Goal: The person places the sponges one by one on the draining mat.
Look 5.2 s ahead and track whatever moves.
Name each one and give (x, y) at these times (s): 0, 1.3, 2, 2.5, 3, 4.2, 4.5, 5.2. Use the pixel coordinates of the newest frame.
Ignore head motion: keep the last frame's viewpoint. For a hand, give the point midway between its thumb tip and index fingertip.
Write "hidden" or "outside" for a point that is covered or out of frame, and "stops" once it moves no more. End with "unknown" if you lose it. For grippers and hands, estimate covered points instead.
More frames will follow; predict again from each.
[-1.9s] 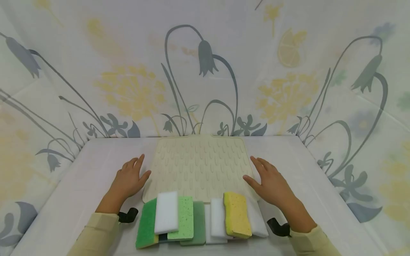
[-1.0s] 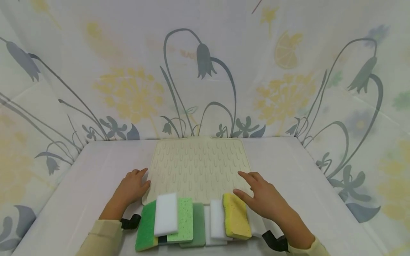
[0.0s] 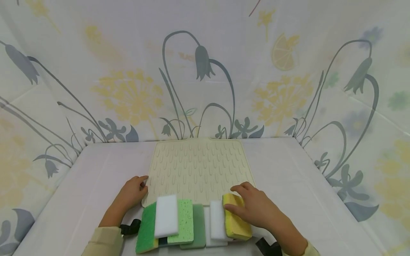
yellow sponge: (237, 216) (232, 210) (222, 192) (212, 177) (202, 168) (187, 161) (182, 159) (175, 155)
right hand: (229, 198) (224, 196) (214, 178) (206, 165) (197, 155) (184, 148) (180, 147) (174, 144)

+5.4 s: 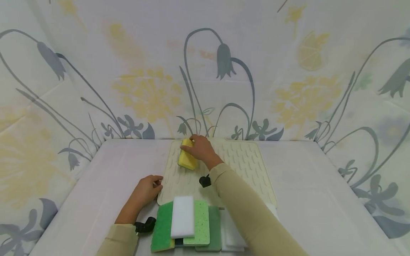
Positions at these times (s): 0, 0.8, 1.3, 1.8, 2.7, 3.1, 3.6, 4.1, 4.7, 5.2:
yellow sponge: (189, 154) (184, 155) stops
right hand: (188, 143) (184, 143) (185, 146) (188, 146) (197, 149) (200, 152) (208, 158) (221, 164) (236, 172) (247, 186)

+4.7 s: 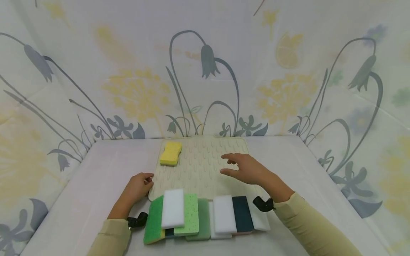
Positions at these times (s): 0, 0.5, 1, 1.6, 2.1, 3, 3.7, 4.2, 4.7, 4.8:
white foam sponge: (259, 216) (259, 216) (259, 216) (259, 216) (258, 213) (257, 207) (245, 197) (235, 189) (224, 182) (221, 181)
right hand: (222, 165) (233, 177) (244, 193) (253, 205) (254, 208) (253, 204) (241, 193) (231, 185) unknown

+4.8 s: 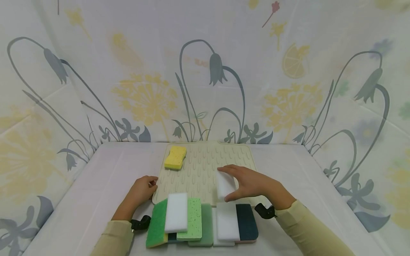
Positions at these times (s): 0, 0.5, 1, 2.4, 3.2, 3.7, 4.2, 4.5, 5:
white foam sponge: (227, 186) (217, 181) (209, 178) (182, 176) (174, 178) (175, 177) (171, 178) stops
right hand: (222, 183) (213, 179) (205, 176) (179, 174) (171, 178) (172, 176) (169, 177) stops

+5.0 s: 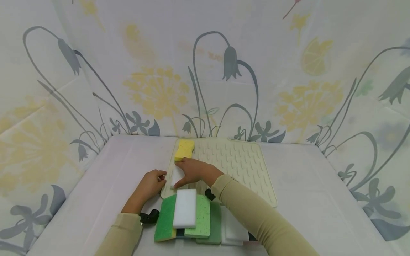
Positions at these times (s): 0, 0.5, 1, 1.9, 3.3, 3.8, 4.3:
right hand: (177, 174) (177, 172) (182, 170) (202, 174) (226, 194) (232, 206) (235, 217)

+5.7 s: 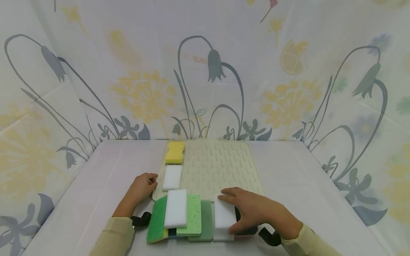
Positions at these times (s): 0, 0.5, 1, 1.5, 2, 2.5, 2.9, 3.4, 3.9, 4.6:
white foam sponge: (225, 213) (222, 199) (217, 186) (213, 177) (209, 171) (205, 166) (202, 161) (198, 158) (194, 155) (191, 154)
right hand: (224, 212) (222, 200) (217, 185) (213, 176) (209, 171) (205, 165) (202, 161) (198, 158) (194, 155) (192, 155)

